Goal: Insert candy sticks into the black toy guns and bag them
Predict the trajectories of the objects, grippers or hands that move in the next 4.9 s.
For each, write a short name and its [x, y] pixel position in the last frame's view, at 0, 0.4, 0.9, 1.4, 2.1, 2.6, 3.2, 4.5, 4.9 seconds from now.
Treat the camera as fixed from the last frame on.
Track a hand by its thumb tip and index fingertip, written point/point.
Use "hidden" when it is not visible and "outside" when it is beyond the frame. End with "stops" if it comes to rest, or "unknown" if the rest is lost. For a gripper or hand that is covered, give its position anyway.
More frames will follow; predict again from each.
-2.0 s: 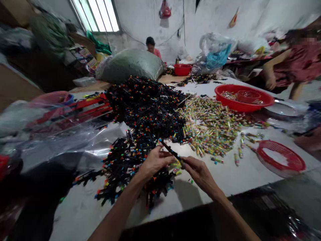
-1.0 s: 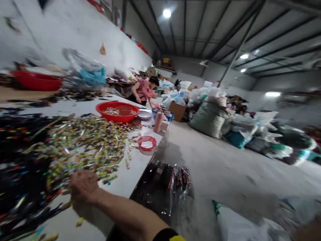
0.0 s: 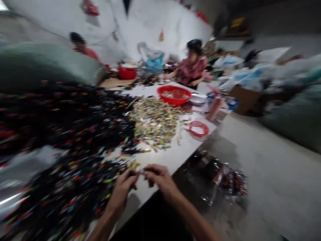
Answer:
black toy gun: [132, 174] [137, 190] [137, 204] [133, 217] hidden hidden hidden hidden hidden
candy stick: [142, 173] [139, 183] [139, 200] [136, 218] hidden hidden hidden hidden hidden
black toy gun: hidden hidden hidden hidden hidden hidden [137, 147] [140, 183] hidden
candy stick: hidden hidden hidden hidden hidden [152, 148] [150, 147] [145, 182] hidden
left hand: [142, 176]/[144, 179] [140, 189]/[140, 200] [140, 204]/[137, 216] [136, 229]/[121, 237] [133, 142]/[131, 143] [132, 136]/[128, 134] [142, 147]/[140, 143] [143, 184]/[142, 188] [131, 143]/[129, 145]
right hand: [139, 175]/[137, 173] [143, 184]/[138, 183] [143, 200]/[139, 202] [144, 216]/[144, 227] [152, 155]/[147, 149] [154, 158]/[153, 160] [154, 151]/[151, 151] [145, 184]/[141, 189] [153, 147]/[151, 145]

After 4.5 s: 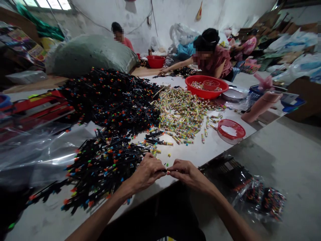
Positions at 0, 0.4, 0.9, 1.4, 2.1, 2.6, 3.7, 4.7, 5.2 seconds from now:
black toy gun: hidden hidden [152, 122] [151, 151] [151, 152] [151, 154] hidden hidden hidden
candy stick: hidden hidden [174, 141] [167, 148] [161, 155] [158, 161] hidden hidden hidden
black toy gun: hidden hidden hidden hidden hidden hidden [139, 132] [143, 151] [142, 152]
candy stick: hidden hidden hidden hidden hidden hidden [162, 147] [147, 164] [150, 163]
left hand: [166, 173]/[164, 176] [156, 132]/[155, 133] [154, 125]/[155, 124] [150, 149]/[146, 142] [149, 151]/[147, 142] [149, 152]/[147, 148] [141, 122]/[142, 125] [138, 131]/[143, 143] [134, 131]/[141, 144]
right hand: [169, 174]/[164, 176] [176, 139]/[174, 137] [176, 142]/[175, 142] [166, 149]/[169, 150] [162, 157]/[160, 153] [158, 165]/[156, 161] [164, 145]/[168, 145] [151, 169]/[147, 165] [154, 168]/[151, 162]

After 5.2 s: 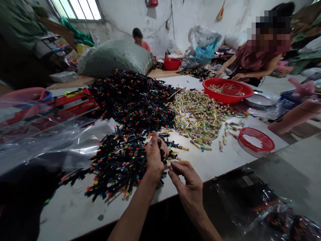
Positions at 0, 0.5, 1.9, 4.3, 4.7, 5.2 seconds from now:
black toy gun: [162, 153] [162, 155] [158, 165] hidden hidden hidden
left hand: [156, 132]/[161, 144] [155, 133]/[160, 148] [167, 167]/[165, 162] [19, 171]/[22, 163] outside [96, 195]/[113, 186]

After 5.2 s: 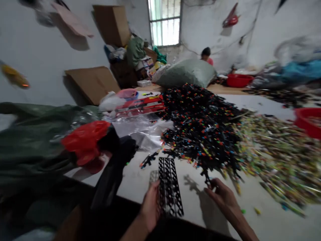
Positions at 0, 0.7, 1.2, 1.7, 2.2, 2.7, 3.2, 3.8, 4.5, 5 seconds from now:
black perforated plastic rack: [170, 187] [198, 198] [200, 205] [203, 200] [207, 195] [211, 201] [213, 204] stops
black toy gun: [207, 176] [205, 170] [178, 173] [179, 175] [180, 177] [181, 180] hidden hidden hidden hidden
black toy gun: hidden hidden hidden hidden [198, 167] [193, 174] hidden hidden hidden hidden
black toy gun: hidden hidden hidden hidden hidden hidden hidden [222, 174] [192, 173] hidden
left hand: [161, 180]/[170, 181] [188, 195]/[181, 167] [184, 191]/[182, 177] unknown
right hand: [206, 187]/[211, 190] [189, 175]/[192, 175] [183, 179]/[178, 174] [206, 155]/[204, 154] [205, 184]/[205, 183] [187, 186]/[187, 185] [212, 187]/[210, 180] [206, 186]/[207, 188] [200, 182]/[198, 177] [203, 189]/[203, 186]

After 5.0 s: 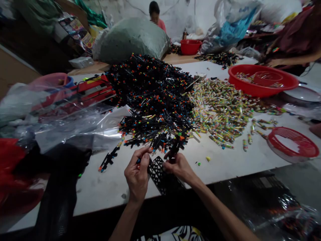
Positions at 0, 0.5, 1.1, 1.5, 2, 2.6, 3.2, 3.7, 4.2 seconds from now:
black toy gun: [175, 147] [165, 173] [145, 162] hidden hidden hidden hidden hidden hidden
black toy gun: hidden hidden hidden hidden hidden [164, 150] [188, 145] stops
left hand: [146, 154]/[146, 147] [147, 158]/[150, 152] [153, 159]/[145, 144] [151, 159]/[155, 150] [149, 160]/[155, 149] [153, 160]/[156, 146] [151, 157]/[157, 154] stops
right hand: [165, 164]/[166, 160] [154, 176]/[153, 173] [164, 165]/[158, 161] [199, 136]/[197, 136] unknown

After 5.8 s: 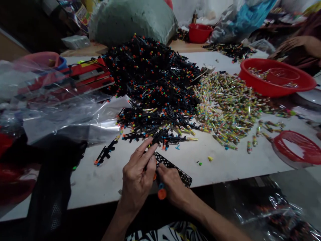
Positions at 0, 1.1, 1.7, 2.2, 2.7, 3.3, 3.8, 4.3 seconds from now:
black toy gun: hidden hidden hidden hidden [176, 126] [172, 176] [163, 183] [162, 185]
black toy gun: hidden hidden hidden hidden hidden hidden [187, 128] [174, 148]
left hand: [153, 158]/[159, 145] [160, 163]/[165, 144] [157, 163]/[164, 145] [157, 164]/[164, 144] [157, 162]/[164, 143] [160, 165]/[163, 144] stops

